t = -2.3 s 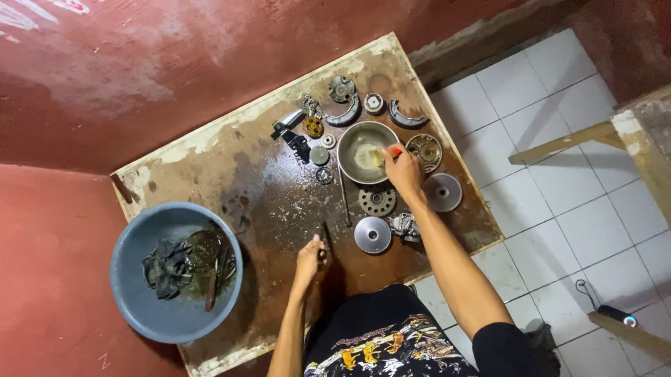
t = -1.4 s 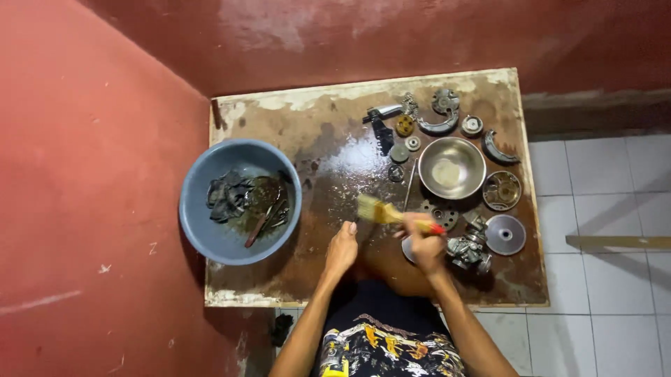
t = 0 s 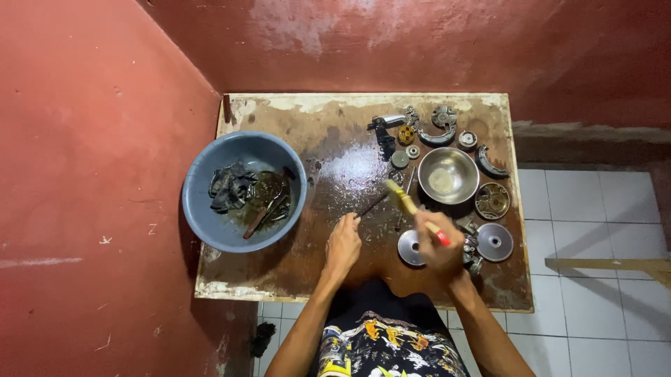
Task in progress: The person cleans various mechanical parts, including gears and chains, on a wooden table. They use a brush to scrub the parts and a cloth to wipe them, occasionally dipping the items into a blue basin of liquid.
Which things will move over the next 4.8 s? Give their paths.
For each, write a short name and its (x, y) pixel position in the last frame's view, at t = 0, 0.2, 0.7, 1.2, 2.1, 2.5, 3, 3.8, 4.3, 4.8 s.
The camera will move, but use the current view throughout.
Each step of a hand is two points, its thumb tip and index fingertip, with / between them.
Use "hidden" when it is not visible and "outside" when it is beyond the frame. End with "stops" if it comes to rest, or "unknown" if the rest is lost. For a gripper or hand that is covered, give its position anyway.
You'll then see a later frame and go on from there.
paintbrush with red-tipped wooden handle: (416, 212) (410, 209) (391, 233) (398, 234) (395, 239) (416, 213) (391, 238) (398, 235) (425, 213) (418, 225)
thick dark metal shaft: (369, 207) (369, 208) (387, 200) (377, 201) (380, 205) (373, 210) (375, 198) (369, 209) (373, 199) (346, 198)
left hand: (355, 223)/(356, 218) (356, 220)/(355, 216) (357, 223)/(356, 215) (363, 216)/(361, 233) (368, 223)/(368, 242) (361, 229)/(368, 216) (355, 226)/(354, 216) (371, 220)/(369, 211) (374, 210)/(383, 218) (366, 203)/(369, 202)
right hand: (413, 224)/(413, 220) (405, 217)/(405, 216) (401, 234)/(400, 232) (406, 235)/(407, 229) (408, 237)/(407, 232) (407, 226)/(409, 220) (401, 237)/(401, 234) (410, 232)/(411, 227) (424, 220)/(422, 219) (421, 234)/(416, 230)

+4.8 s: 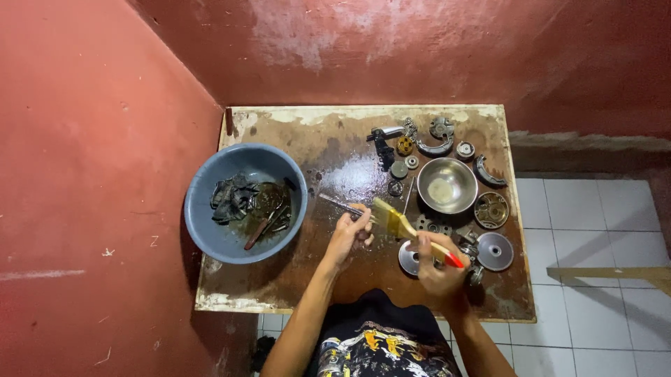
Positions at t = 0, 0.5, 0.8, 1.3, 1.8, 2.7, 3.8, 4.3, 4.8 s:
paintbrush with red-tipped wooden handle: (417, 234) (416, 227) (406, 239) (409, 240) (419, 238) (426, 240) (443, 236) (420, 254) (414, 245)
thick dark metal shaft: (346, 207) (356, 224) (366, 223) (371, 218) (373, 220) (346, 211) (361, 223) (384, 232) (385, 219)
left hand: (366, 212)/(369, 211) (353, 207)/(360, 226) (363, 207)/(369, 227) (360, 206)/(362, 223) (367, 212)/(365, 235) (349, 197)/(362, 212) (375, 207)/(381, 236) (377, 242)/(396, 231) (382, 230)/(382, 222)
right hand: (420, 242)/(416, 238) (414, 239)/(412, 237) (416, 239)/(414, 235) (414, 247)/(416, 244) (419, 252)/(421, 252) (435, 245)/(431, 243) (449, 243)/(446, 242) (435, 252)/(433, 251) (421, 247)/(422, 241)

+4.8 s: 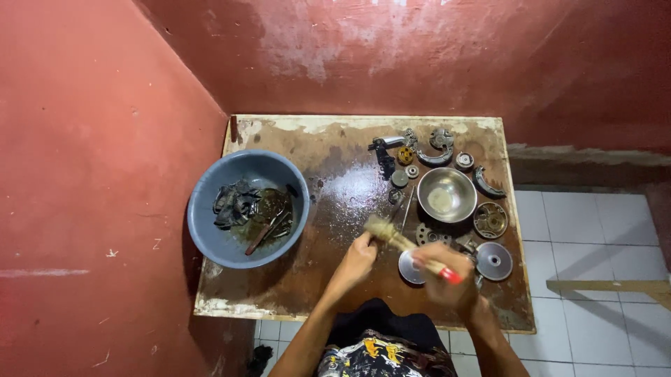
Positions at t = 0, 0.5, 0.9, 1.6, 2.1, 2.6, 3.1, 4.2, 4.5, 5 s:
paintbrush with red-tipped wooden handle: (412, 249) (432, 238) (406, 260) (426, 241) (432, 237) (427, 231) (458, 269) (458, 311) (457, 310) (459, 315)
thick dark metal shaft: (384, 225) (377, 226) (384, 222) (385, 231) (388, 232) (379, 228) (362, 222) (403, 201) (404, 197) (406, 197)
left hand: (381, 236)/(381, 229) (375, 236)/(371, 227) (367, 242)/(374, 231) (377, 242)/(383, 229) (381, 240)/(387, 226) (378, 234)/(380, 229) (369, 228)/(371, 230) (404, 206)/(400, 202) (407, 201)/(400, 203) (406, 201)/(398, 203)
right hand: (419, 251)/(420, 246) (431, 251)/(428, 249) (419, 262)/(419, 257) (431, 252)/(427, 252) (430, 251)/(428, 248) (421, 245)/(421, 240) (464, 266)/(460, 267) (464, 308)/(460, 311) (463, 307)/(459, 312) (466, 312)/(461, 317)

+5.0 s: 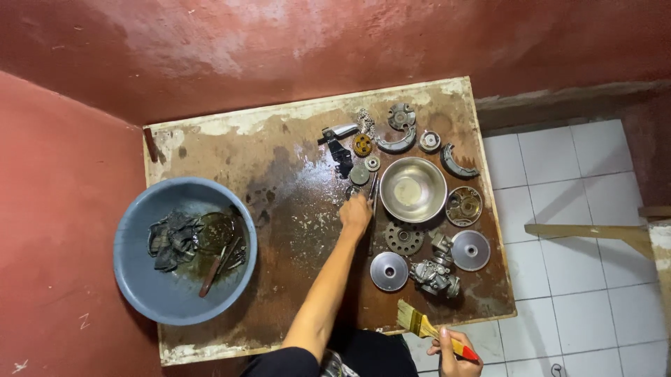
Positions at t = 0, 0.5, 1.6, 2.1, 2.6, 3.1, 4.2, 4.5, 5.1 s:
paintbrush with red-tipped wooden handle: (437, 333) (417, 316) (345, 293) (348, 295) (348, 296) (384, 256) (433, 197) (401, 243) (359, 276)
thin metal rod: hidden hidden hidden hidden (224, 261) (262, 291) (340, 275) (338, 254) (329, 254)
flat rusty brown piece: (210, 276) (210, 276) (199, 276) (199, 287) (194, 285) (204, 283) stops
left hand: (371, 201)/(362, 202) (322, 267)/(323, 262) (240, 267)/(228, 259) (227, 270)/(226, 261) (221, 272)/(223, 271) (265, 291)/(275, 280) (339, 279)/(345, 266) (335, 246)/(347, 243) (327, 239)/(341, 228)
right hand: (445, 331)/(439, 333) (424, 311)/(422, 314) (346, 291)/(351, 288) (350, 295)/(354, 291) (350, 295)/(354, 291) (389, 259)/(389, 254) (445, 192)/(435, 199) (427, 243)/(412, 243) (372, 279)/(371, 275)

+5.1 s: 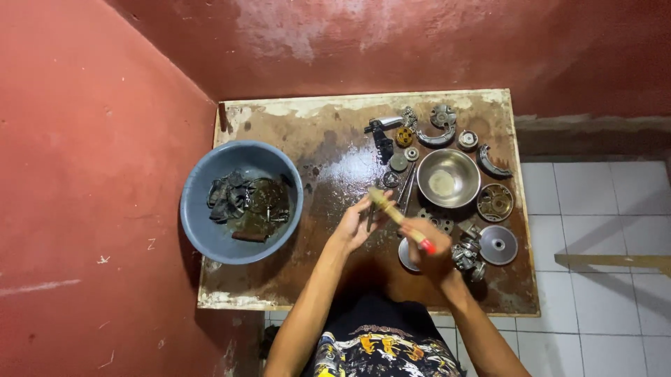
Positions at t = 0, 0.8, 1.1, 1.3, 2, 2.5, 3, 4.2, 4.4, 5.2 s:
paintbrush with red-tipped wooden handle: (402, 220) (404, 229) (396, 246) (385, 242) (413, 219) (406, 227) (400, 239) (421, 233) (429, 237) (439, 236)
thin metal rod: (371, 212) (369, 210) (373, 208) (373, 191) (374, 204) (374, 204) (375, 198) (365, 209) (358, 203) (372, 197)
left hand: (371, 197)/(385, 191) (369, 199)/(383, 192) (369, 201)/(382, 195) (368, 197)/(381, 185) (373, 217)/(377, 195) (373, 215)/(379, 191) (378, 214)/(386, 190) (350, 194)/(360, 196) (334, 192)/(347, 188) (345, 190)/(357, 196)
right hand: (413, 224)/(413, 219) (401, 246)/(404, 240) (400, 253)/(398, 250) (396, 249)/(395, 247) (413, 233)/(409, 231) (402, 246)/(399, 242) (403, 245)/(404, 241) (430, 238)/(425, 234) (432, 247)/(431, 239) (453, 246)/(448, 235)

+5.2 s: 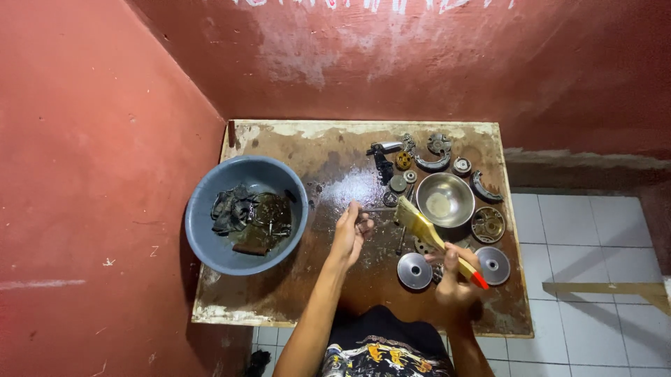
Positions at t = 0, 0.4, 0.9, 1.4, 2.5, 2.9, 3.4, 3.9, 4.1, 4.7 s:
paintbrush with red-tipped wooden handle: (440, 244) (408, 246) (415, 226) (421, 228) (412, 239) (415, 237) (431, 233) (425, 232) (412, 245) (430, 237)
thin metal rod: (375, 210) (379, 215) (381, 210) (384, 212) (381, 216) (384, 214) (383, 211) (382, 214) (377, 217) (382, 223)
left hand: (350, 202)/(361, 209) (375, 223)/(381, 212) (372, 220)/(377, 216) (373, 226)/(381, 222) (372, 231)/(376, 223) (371, 232)/(376, 223) (375, 229)/(377, 216) (371, 230)/(378, 216) (368, 232)/(375, 227) (374, 235)/(380, 225)
right hand: (454, 252)/(448, 244) (417, 254)/(416, 248) (411, 239)/(413, 232) (413, 247)/(415, 241) (407, 253)/(407, 248) (430, 243)/(425, 239) (427, 248)/(428, 243) (421, 251)/(423, 245) (405, 267)/(406, 258) (423, 252)/(424, 247)

